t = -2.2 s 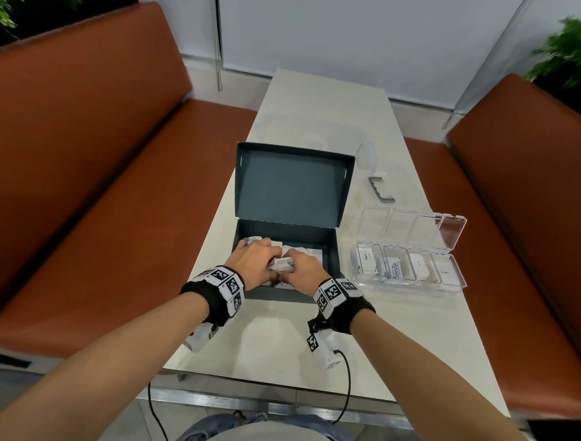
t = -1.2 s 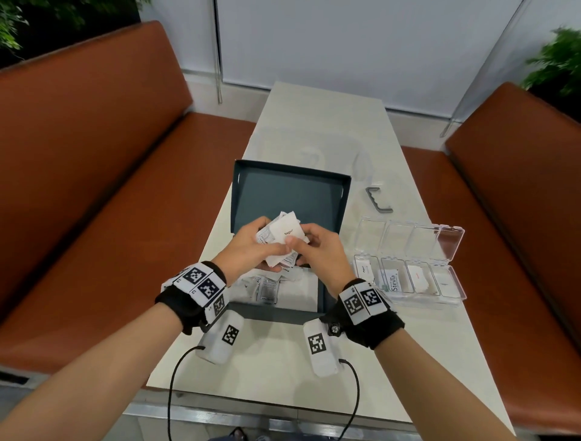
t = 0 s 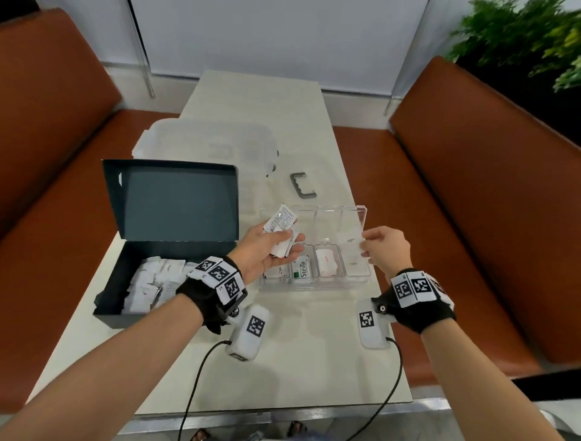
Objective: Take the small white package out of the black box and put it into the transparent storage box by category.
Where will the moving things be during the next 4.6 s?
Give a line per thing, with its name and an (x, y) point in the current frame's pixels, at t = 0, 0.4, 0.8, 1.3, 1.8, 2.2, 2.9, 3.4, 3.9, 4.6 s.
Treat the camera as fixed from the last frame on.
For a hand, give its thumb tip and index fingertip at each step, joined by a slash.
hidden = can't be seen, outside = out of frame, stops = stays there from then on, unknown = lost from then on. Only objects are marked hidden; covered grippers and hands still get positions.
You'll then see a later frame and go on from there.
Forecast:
bunch of small white packets: (282, 229) (288, 230) (290, 231) (289, 246) (260, 223) (253, 217) (241, 226) (246, 229) (259, 241) (243, 236)
white and green Stevia packet: hidden hidden hidden (298, 228) (281, 233) (273, 235) (298, 262) (296, 268) stops
left hand: (291, 232)/(294, 224) (298, 233)/(300, 225) (301, 235)/(303, 227) (302, 246)/(306, 236) (274, 222)/(275, 222) (268, 223)/(268, 219) (254, 228)/(255, 225) (257, 229)/(260, 228) (263, 231)/(276, 232) (247, 211)/(258, 224)
right hand: (365, 242)/(362, 235) (366, 261)/(362, 258) (361, 251)/(356, 248) (308, 224)/(306, 224) (300, 239)/(290, 228) (285, 227)/(285, 211) (314, 254)/(304, 245) (306, 254)/(304, 254) (270, 230)/(273, 220) (282, 223)/(281, 220)

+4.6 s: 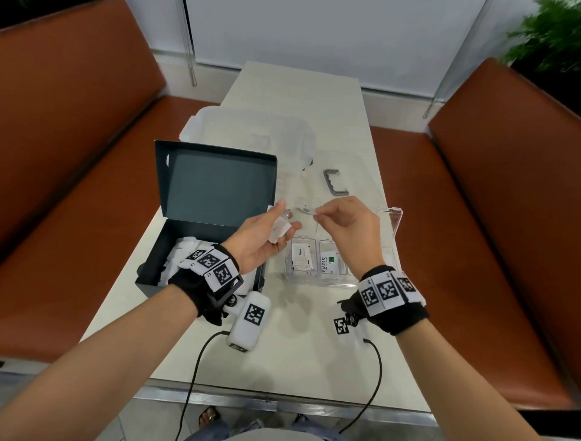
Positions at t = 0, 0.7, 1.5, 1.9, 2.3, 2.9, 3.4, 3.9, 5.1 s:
bunch of small white packets: (279, 225) (279, 211) (284, 218) (281, 217) (283, 218) (293, 225) (322, 209) (353, 227) (324, 230)
white and green Stevia packet: (305, 212) (300, 228) (332, 259) stops
white packet with red print: hidden hidden hidden hidden hidden (291, 230) (332, 228) (387, 255) (359, 261)
left hand: (285, 202)/(294, 215) (299, 218)/(296, 214) (298, 208)/(300, 219) (295, 208)/(297, 218) (297, 210)/(299, 220) (292, 210)/(303, 220) (322, 224)/(337, 215) (352, 233)/(364, 223) (327, 234)/(335, 225)
right hand: (318, 216)/(318, 213) (313, 223)/(306, 218) (335, 257)/(339, 248) (342, 259)/(337, 250) (333, 264)/(327, 247) (326, 224)/(321, 212) (339, 223)/(343, 221) (394, 248)/(388, 240) (351, 262)/(346, 252)

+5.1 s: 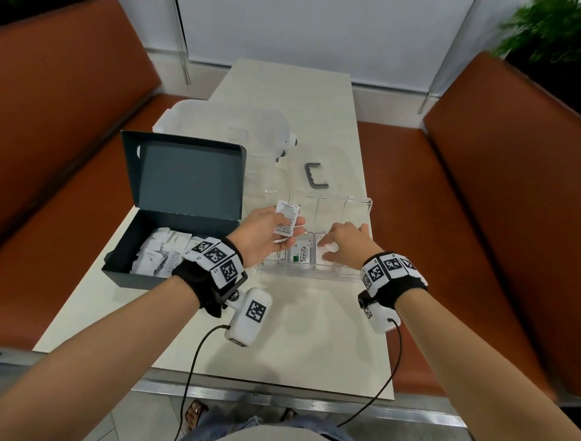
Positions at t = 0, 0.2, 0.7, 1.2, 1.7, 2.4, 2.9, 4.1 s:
right hand: (321, 252)/(317, 243) (321, 252)/(320, 239) (330, 246)/(327, 248) (333, 227)/(328, 230) (324, 246)/(318, 241) (339, 225)/(329, 232) (337, 236)/(324, 237) (322, 223)/(327, 216)

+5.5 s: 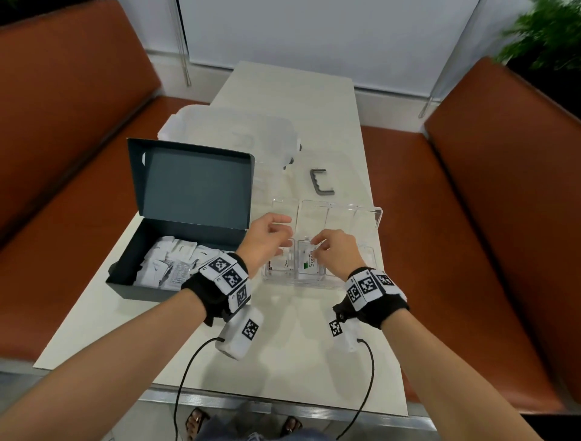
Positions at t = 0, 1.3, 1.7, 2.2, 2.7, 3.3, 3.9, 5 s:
bunch of small white packets: hidden hidden hidden hidden hidden (183, 272) (154, 232) (165, 225)
left hand: (291, 229)/(291, 220) (257, 239)/(265, 238) (153, 268)/(170, 245) (153, 272)/(181, 235) (158, 283)/(176, 248) (172, 279)/(179, 265) (166, 220)/(166, 221) (165, 199)/(189, 206)
right hand: (315, 251)/(312, 244) (270, 225)/(264, 227) (192, 266)/(196, 253) (182, 271)/(200, 252) (186, 278)/(199, 263) (185, 275)/(190, 267) (195, 252)/(198, 247) (175, 210)/(172, 205)

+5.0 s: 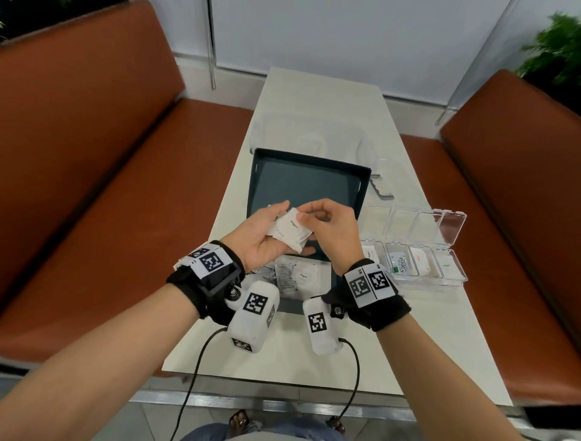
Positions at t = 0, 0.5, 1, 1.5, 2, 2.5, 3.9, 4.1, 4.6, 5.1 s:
bunch of small white packets: (290, 230) (327, 235) (394, 233) (424, 245) (427, 250) (426, 252) (385, 223) (378, 228) (376, 230) (356, 229)
small white packet: hidden hidden (423, 221) (458, 261) (463, 267) hidden hidden hidden hidden hidden
small white packet: hidden hidden hidden hidden hidden hidden (432, 216) (429, 212) (414, 216) (408, 224)
left hand: (289, 205)/(311, 212) (342, 233)/(335, 226) (417, 226)/(407, 225) (442, 235)/(437, 237) (437, 230)/(441, 240) (430, 238)/(437, 239) (402, 217)/(398, 215) (392, 210)/(395, 217) (392, 213)/(393, 218) (379, 222)/(373, 221)
right hand: (300, 215)/(300, 211) (353, 221)/(349, 223) (422, 226)/(419, 222) (463, 252)/(458, 254) (452, 267)/(450, 264) (448, 231)/(440, 233) (413, 215)/(413, 214) (412, 214)/(413, 215) (396, 224)/(396, 223) (396, 231)/(395, 229)

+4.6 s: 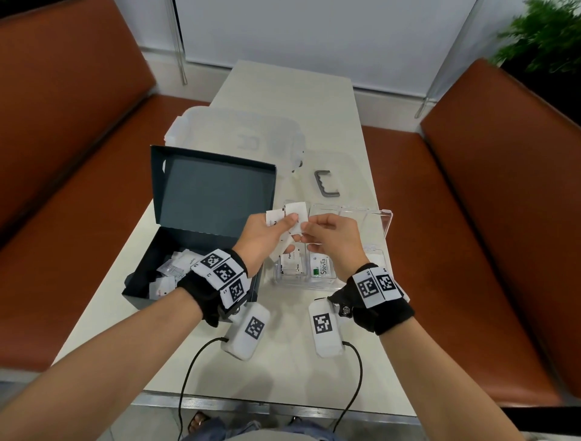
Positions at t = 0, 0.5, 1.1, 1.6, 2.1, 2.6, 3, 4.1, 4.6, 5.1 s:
bunch of small white packets: (279, 231) (262, 230) (245, 242) (245, 250) (274, 250) (266, 250) (264, 250) (265, 245) (296, 237) (306, 238)
small white packet: (297, 216) (294, 226) (292, 257) (291, 262) stops
small white packet: hidden hidden hidden hidden (283, 229) (294, 244) (301, 222) (280, 230) (320, 249) (328, 254)
left hand: (295, 213)/(298, 217) (285, 222)/(283, 221) (267, 231)/(268, 236) (237, 208)/(265, 232) (275, 209)/(297, 234) (292, 229)/(289, 234) (276, 226)/(281, 227) (270, 225)/(282, 223) (306, 211)/(314, 211) (322, 215)/(326, 216)
right hand: (302, 224)/(306, 223) (300, 231)/(302, 229) (297, 254)/(303, 243) (299, 241)/(297, 238) (281, 225)/(283, 223) (291, 237)/(297, 219) (309, 222)/(312, 217) (280, 226)/(285, 220) (317, 236)/(317, 227) (322, 236)/(318, 238)

